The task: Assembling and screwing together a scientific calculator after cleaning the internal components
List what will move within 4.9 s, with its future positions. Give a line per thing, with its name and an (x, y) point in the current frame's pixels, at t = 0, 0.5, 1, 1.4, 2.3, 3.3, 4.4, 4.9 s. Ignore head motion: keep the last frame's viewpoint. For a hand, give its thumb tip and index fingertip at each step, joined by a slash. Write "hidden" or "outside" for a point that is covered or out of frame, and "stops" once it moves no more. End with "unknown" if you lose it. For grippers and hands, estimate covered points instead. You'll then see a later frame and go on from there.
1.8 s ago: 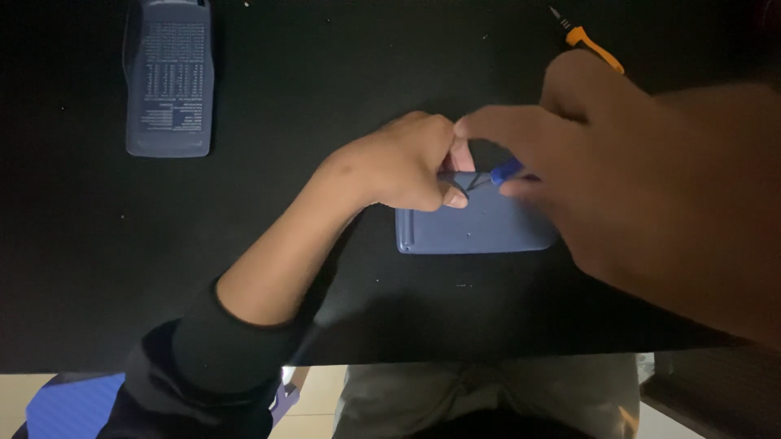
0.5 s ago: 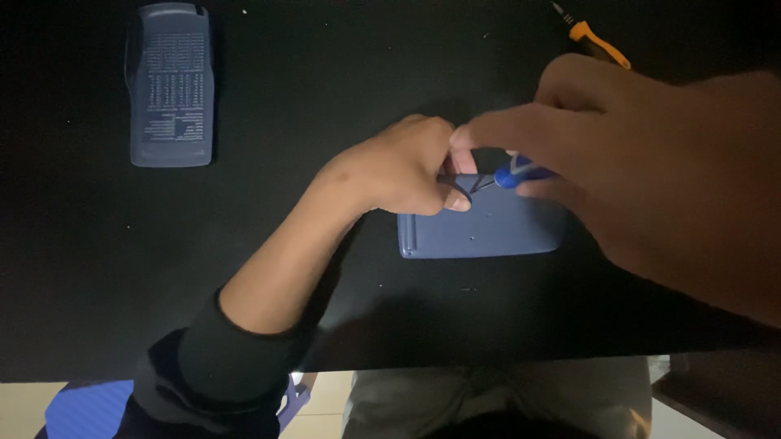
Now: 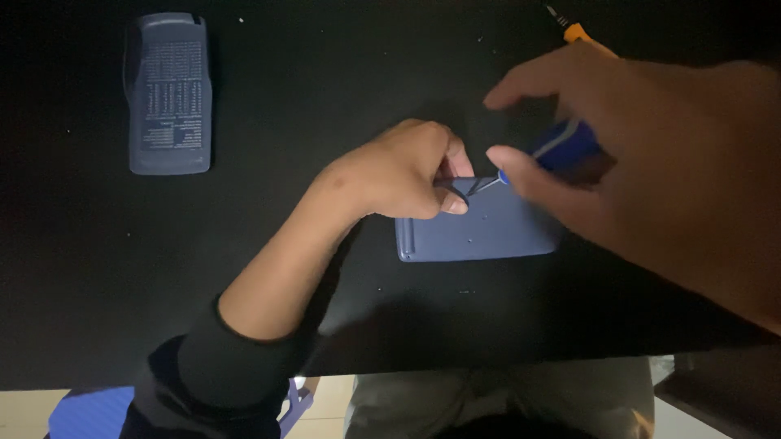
blue-gray calculator body: (478, 221) (481, 217) (486, 212) (486, 205) (475, 209) stops
blue-handled screwdriver: (538, 159) (654, 93) (572, 60) (546, 57) (513, 263) (499, 269) (513, 295) (639, 233)
left hand: (456, 212)/(465, 194) (457, 212)/(461, 190) (472, 192)/(463, 177) (466, 192)/(467, 176) (460, 197)/(457, 179) stops
right hand: (490, 155)/(498, 100) (687, 7)/(703, 26) (534, 58)/(538, 42) (509, 49)/(530, 33) (493, 260)/(480, 229) (500, 274)/(469, 233) (497, 283)/(479, 252) (549, 266)/(579, 241)

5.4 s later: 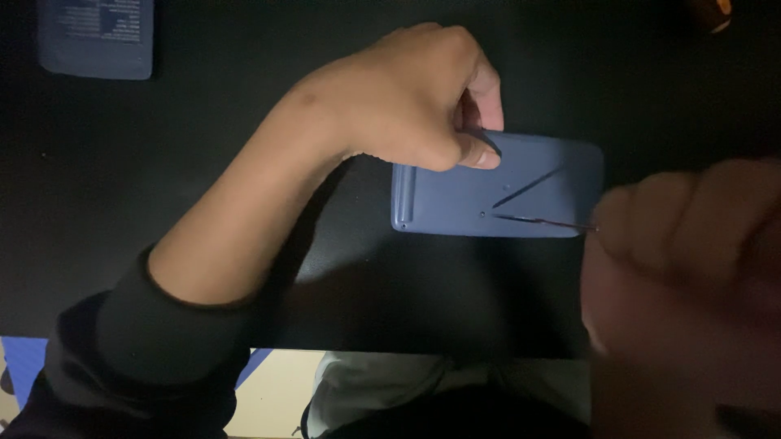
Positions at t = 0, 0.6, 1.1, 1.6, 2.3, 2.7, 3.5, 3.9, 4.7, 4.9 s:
blue-gray calculator body: (497, 184) (500, 182) (495, 187) (493, 186) (492, 186) (494, 188) (493, 185) (487, 186) (588, 317) (588, 317)
blue-handled screwdriver: (591, 228) (576, 224) (574, 248) (601, 252) (573, 253) (578, 249) (579, 250) (572, 228) (649, 245) (687, 254)
left hand: (483, 165)/(485, 137) (485, 165)/(486, 136) (483, 167)/(482, 140) (481, 164)/(484, 136) (480, 167)/(484, 137) (482, 168)/(487, 134) (482, 165)/(486, 133) (477, 161)/(480, 121) (713, 337)/(746, 166) (700, 358)/(738, 193)
right hand: (726, 267)/(727, 297) (735, 286)/(726, 282) (679, 326)/(637, 301) (654, 313)/(632, 238) (625, 306)/(577, 161) (613, 283)/(609, 146) (583, 285)/(581, 166) (572, 268)/(608, 171) (615, 268)/(657, 41) (584, 234)/outside

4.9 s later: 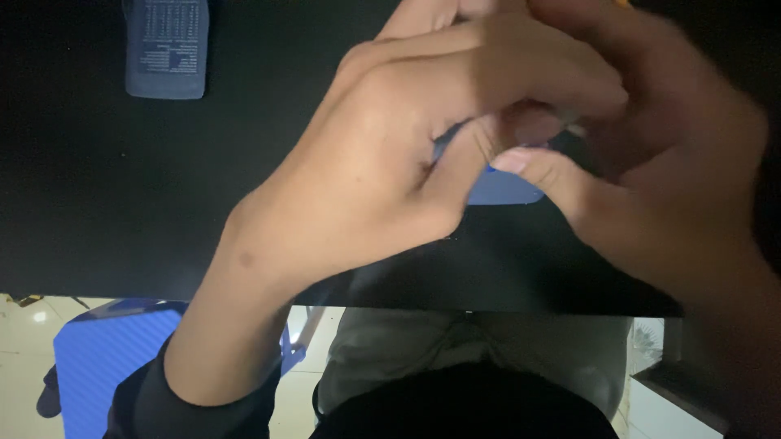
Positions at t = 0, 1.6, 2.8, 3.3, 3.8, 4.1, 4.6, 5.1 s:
blue-gray calculator body: (482, 173) (482, 173) (461, 164) (451, 169) (453, 177) stops
blue-handled screwdriver: (531, 145) hidden hidden hidden hidden (525, 124) (516, 127) (520, 130)
left hand: (522, 183)/(518, 93) (482, 135)/(493, 86) (442, 217)/(422, 117) (451, 218)/(408, 134) (459, 226)/(396, 171) stops
right hand: (496, 158)/(548, 6) (576, 125)/outside unknown

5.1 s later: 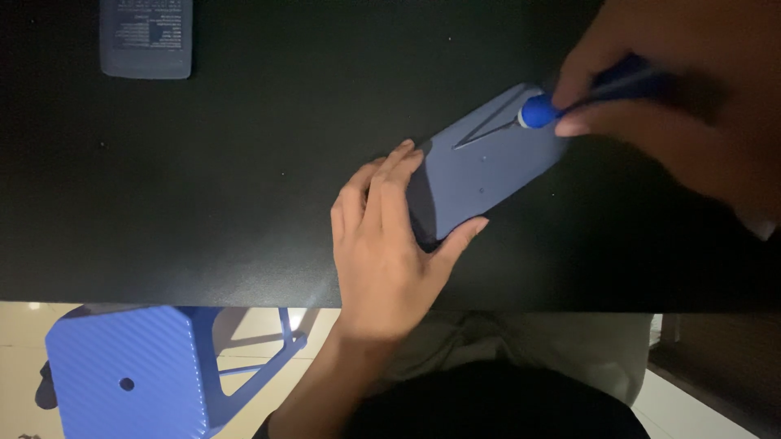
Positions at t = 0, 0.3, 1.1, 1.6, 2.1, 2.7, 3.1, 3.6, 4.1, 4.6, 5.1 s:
blue-gray calculator body: (478, 163) (478, 162) (479, 170) (480, 167) (477, 148) (441, 22) outside outside outside stops
blue-handled screwdriver: (548, 107) (550, 99) (508, 115) (526, 81) outside outside outside outside outside outside outside
left hand: (481, 221)/(415, 156) (481, 221)/(414, 156) (483, 220)/(416, 159) (484, 222)/(420, 162) (474, 210)/(415, 124) (428, 85)/outside (448, 53)/outside (527, 23)/outside (532, 16)/outside stops
right hand: (563, 126)/(551, 89) (567, 105)/(558, 75) (518, 103)/(493, 97) (495, 89)/(511, 33) outside outside outside outside outside outside outside

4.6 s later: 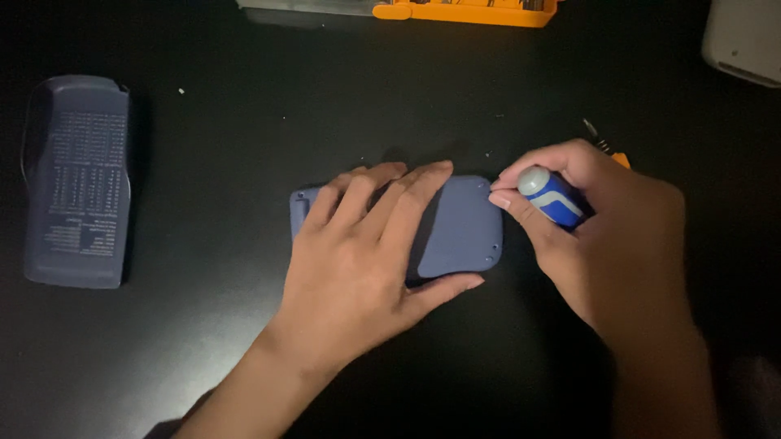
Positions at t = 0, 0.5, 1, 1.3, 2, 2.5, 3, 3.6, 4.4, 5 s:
blue-handled screwdriver: (564, 209) (581, 205) (558, 201) (556, 200) (557, 198) (571, 202) (598, 202) (583, 204) (580, 210) (577, 213)
tiny screw: (491, 189) (503, 181) hidden hidden hidden hidden hidden (510, 198) (507, 201) (505, 203)
right hand: (497, 196)/(507, 183) (511, 190)/(519, 174) (492, 198)/(508, 175) (489, 196)/(504, 176) (486, 192)/(503, 175) (496, 215)/(509, 180) (530, 216)/(533, 180) (511, 206)/(527, 187) (516, 213)/(526, 190) (520, 209)/(520, 195)

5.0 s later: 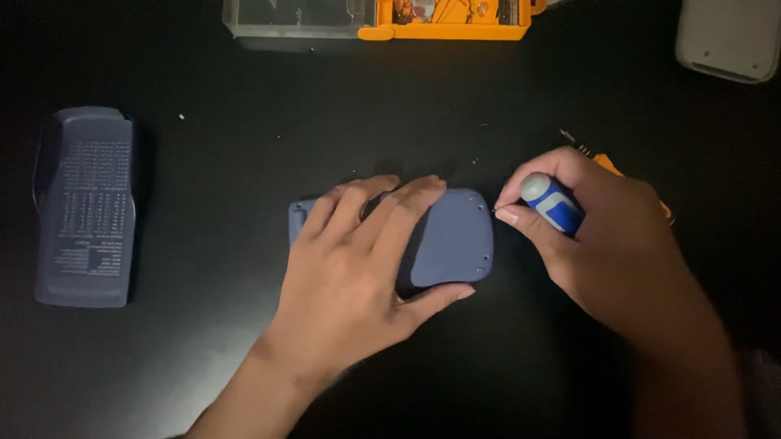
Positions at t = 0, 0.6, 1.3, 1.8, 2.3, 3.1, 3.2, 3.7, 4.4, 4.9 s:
blue-handled screwdriver: (563, 216) (549, 217) (547, 213) (552, 213) (552, 212) (557, 209) (557, 210) (550, 210) (757, 168) (619, 119)
left hand: (475, 291)/(441, 190) (476, 294)/(440, 193) (478, 294)/(441, 193) (478, 293)/(441, 192) (477, 292)/(440, 191) (477, 293)/(442, 191) (477, 294)/(443, 190) (480, 292)/(442, 192) (471, 294)/(466, 203) (470, 290)/(461, 209)
right hand: (507, 215)/(507, 202) (495, 213)/(498, 205) (490, 206)/(496, 200) (493, 206)/(498, 201) (492, 206)/(497, 203) (496, 208)/(501, 201) (495, 211)/(502, 197) (487, 205)/(496, 203) outside outside/(774, 38)

